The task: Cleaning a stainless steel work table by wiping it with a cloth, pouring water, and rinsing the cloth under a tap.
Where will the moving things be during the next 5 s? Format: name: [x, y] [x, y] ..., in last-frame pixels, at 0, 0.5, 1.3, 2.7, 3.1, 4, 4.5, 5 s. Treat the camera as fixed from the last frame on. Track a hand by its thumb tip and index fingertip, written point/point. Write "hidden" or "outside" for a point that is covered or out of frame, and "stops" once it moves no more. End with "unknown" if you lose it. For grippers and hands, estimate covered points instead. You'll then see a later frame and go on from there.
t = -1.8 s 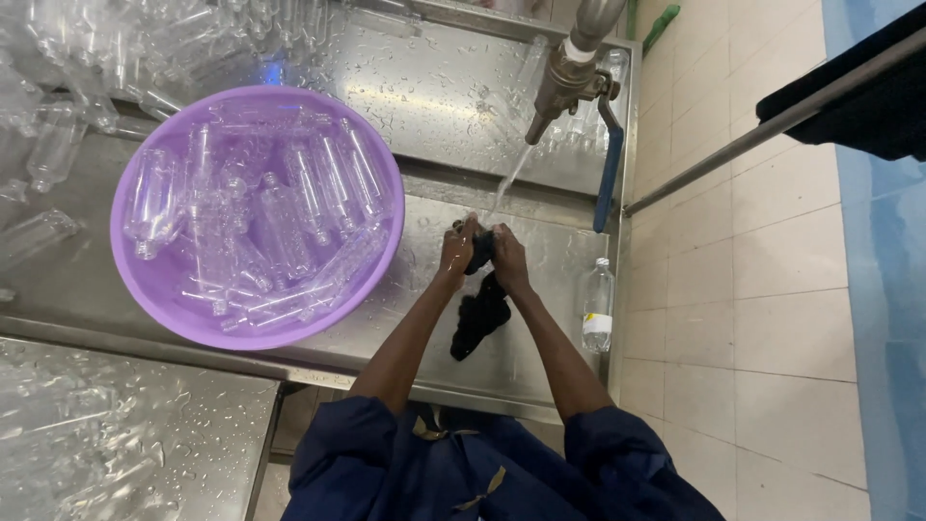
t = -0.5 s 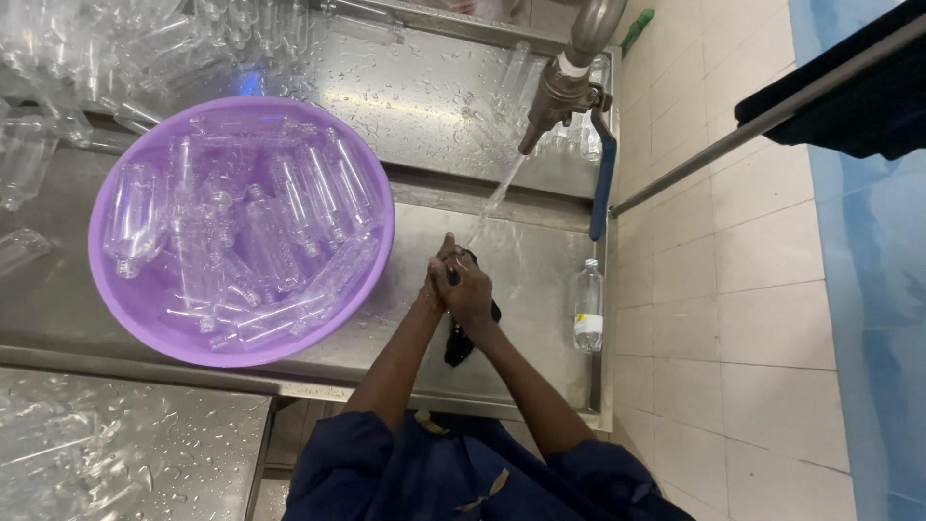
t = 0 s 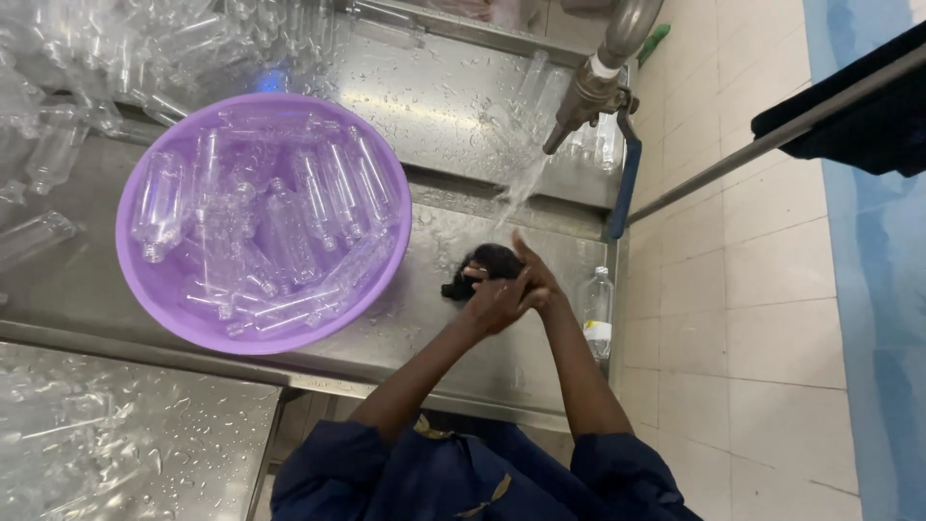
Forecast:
black cloth: [489, 266] [468, 274] [480, 257] [506, 257] [485, 269] [482, 292] [493, 300] [492, 297]
blue tap lever: [627, 181] [627, 181] [627, 181] [627, 181] [627, 181] [650, 182] [661, 164] [661, 164]
left hand: [540, 287]/[530, 271] [475, 225]/[484, 251] [454, 227]/[440, 228] [491, 212]/[477, 213] [481, 237]/[457, 212] [594, 164]/[613, 182] [450, 265]/[502, 225] [502, 250]/[505, 240]
right hand: [494, 257]/[500, 247] [438, 273]/[453, 276] [483, 270]/[484, 259] [556, 243]/[507, 245] [495, 250]/[478, 259] [487, 277]/[479, 271] [516, 315]/[478, 290] [491, 295]/[485, 303]

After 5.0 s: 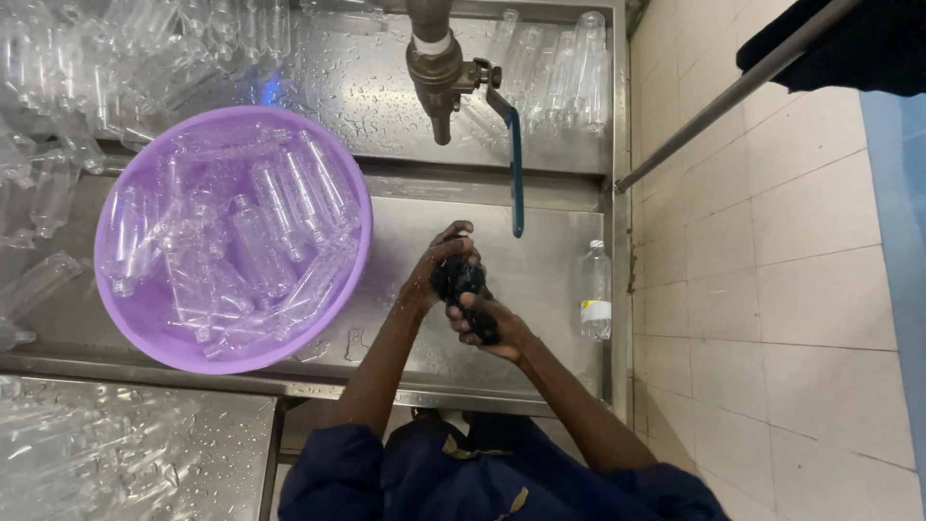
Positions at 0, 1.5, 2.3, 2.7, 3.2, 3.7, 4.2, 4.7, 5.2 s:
black cloth: [464, 292] [469, 298] [460, 260] [483, 279] [556, 473] outside outside hidden outside
left hand: [470, 243]/[473, 231] [447, 263]/[463, 245] [465, 219]/[463, 229] [462, 206]/[492, 219] [554, 414]/[563, 418] outside outside outside outside
right hand: [463, 291]/[459, 299] [510, 292]/[449, 304] [448, 272]/[456, 283] [471, 327]/[466, 321] [524, 493]/[514, 510] outside outside unknown

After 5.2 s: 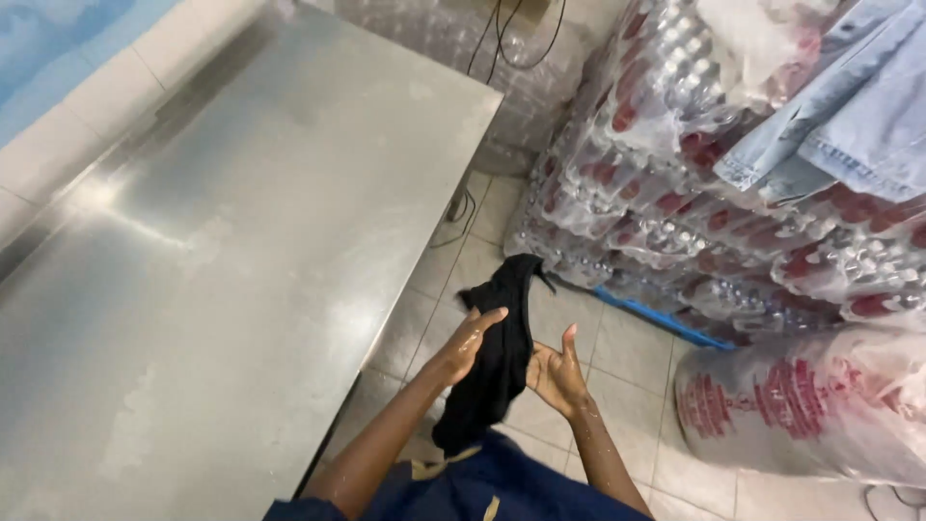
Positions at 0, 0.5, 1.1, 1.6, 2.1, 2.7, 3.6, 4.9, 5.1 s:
black cloth: [495, 355] [516, 270] [486, 149] [433, 117] [380, 69] [288, 75] [314, 93] outside [221, 481]
left hand: [478, 323]/[498, 308] [483, 279]/[470, 292] [425, 138]/[426, 148] [438, 126]/[424, 111] [374, 67]/[350, 58] [274, 81]/[247, 76] [338, 97]/[313, 109] outside [232, 494]/outside
right hand: [565, 319]/[504, 328] [559, 248]/[561, 254] [547, 102]/[551, 112] [449, 115]/[479, 105] [356, 39]/[372, 20] [245, 64]/[255, 36] [310, 101]/[284, 88] outside [227, 482]/[193, 489]

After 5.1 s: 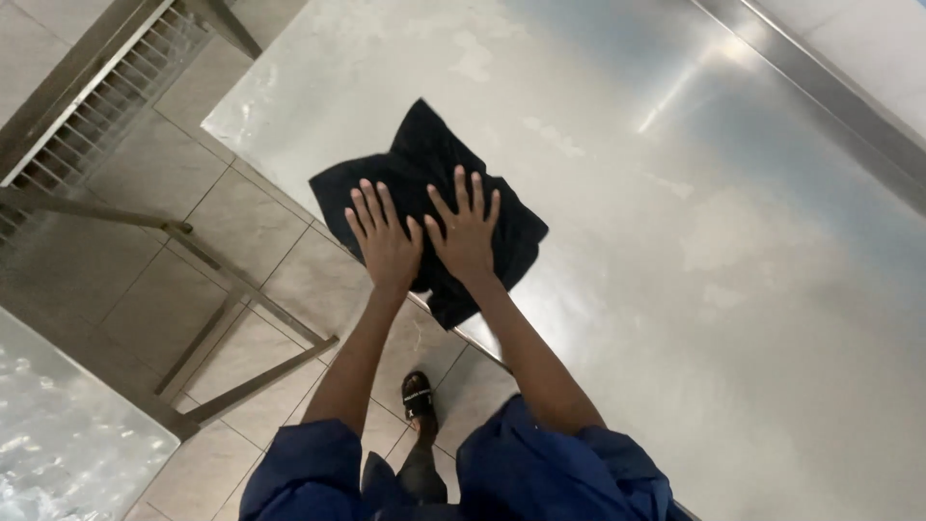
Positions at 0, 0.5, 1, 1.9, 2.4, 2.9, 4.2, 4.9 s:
black cloth: [430, 214] [764, 379] [758, 281] outside [321, 124] [301, 145] outside outside
left hand: [413, 222]/[385, 187] [768, 379]/[752, 326] [738, 289]/[742, 240] [445, 27]/outside [319, 150]/[284, 105] [252, 139]/[201, 135] outside outside
right hand: [426, 221]/[430, 188] [781, 372]/[818, 365] [796, 228]/[835, 232] outside [337, 174]/[335, 124] [297, 217]/[278, 155] unknown

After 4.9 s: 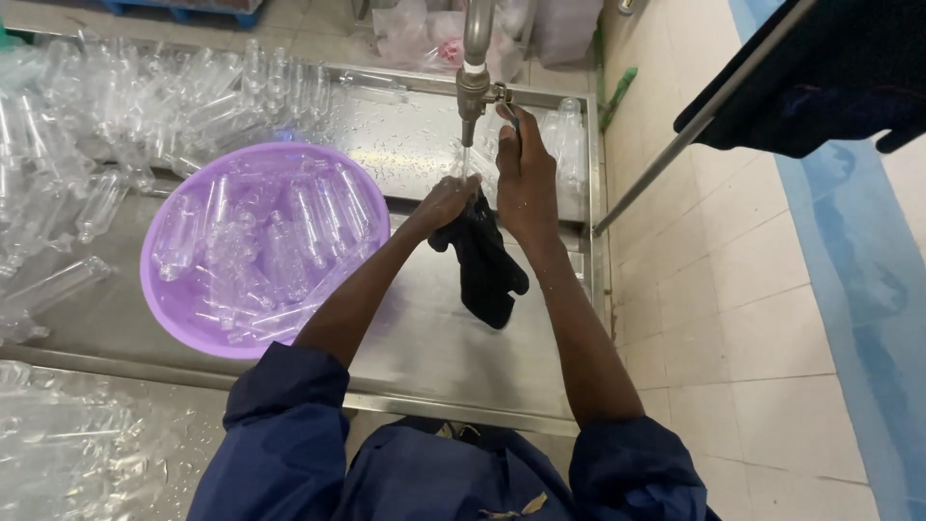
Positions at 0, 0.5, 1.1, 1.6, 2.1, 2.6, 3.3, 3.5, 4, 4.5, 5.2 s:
black cloth: [482, 260] [442, 240] [450, 271] [432, 277] [433, 288] [435, 294] [443, 297] [420, 291] [438, 291] [444, 297] [442, 300]
blue tap lever: [517, 133] [487, 155] stops
left hand: [481, 183]/[473, 203] [463, 190]/[463, 211] [435, 265]/[442, 223] [456, 221]/[456, 226] [436, 233]/[441, 238] [430, 254]/[423, 256] [463, 256]/[461, 245] [478, 282]/[471, 269] [437, 238]/[431, 250] [476, 252]/[467, 240] [423, 273]/[426, 278]
right hand: [511, 129]/[501, 109] [466, 227]/[469, 220] [475, 210]/[479, 210] [431, 274]/[447, 261] [441, 246]/[452, 227] [439, 255]/[448, 250] [460, 236]/[447, 260] [463, 283]/[444, 266] [425, 255]/[438, 267] [469, 233]/[456, 240] [439, 268]/[443, 259]

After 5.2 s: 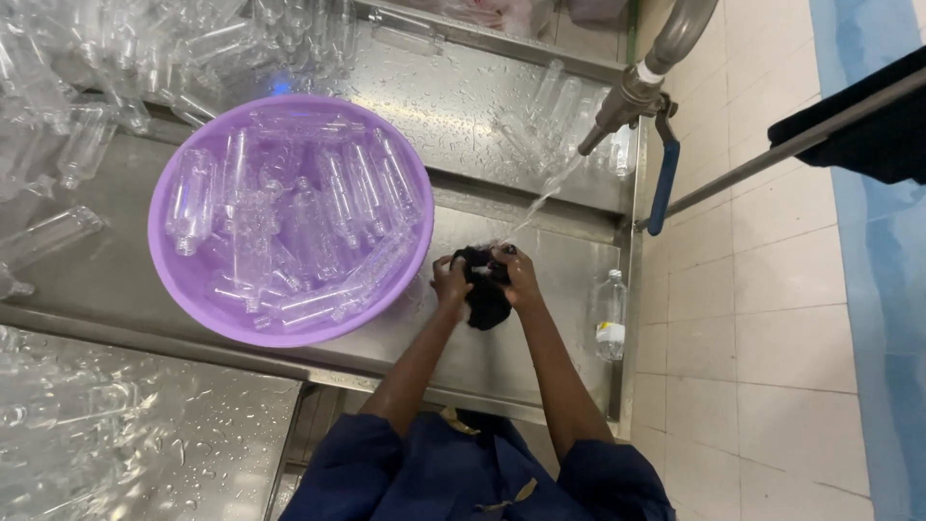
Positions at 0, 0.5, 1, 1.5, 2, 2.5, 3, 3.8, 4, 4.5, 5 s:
black cloth: [482, 287] [486, 297] [498, 280] [482, 301] [482, 299] [484, 289] [479, 278] [494, 274] [497, 281] [497, 277] [488, 247]
left hand: [465, 256]/[465, 259] [483, 241]/[487, 255] [504, 273]/[498, 269] [499, 243]/[508, 264] [533, 260]/[523, 251] [485, 247]/[487, 257] [467, 268]/[452, 278] [529, 280]/[515, 268] [462, 255]/[465, 259] [501, 222]/[489, 247] [468, 224]/[442, 222]
right hand: [483, 252]/[487, 242] [490, 247]/[497, 260] [504, 253]/[496, 253] [480, 258]/[490, 268] [533, 241]/[506, 243] [501, 245]/[500, 245] [480, 271]/[483, 264] [491, 253]/[485, 250] [482, 252]/[488, 244] [502, 244]/[508, 248] [487, 264]/[505, 242]

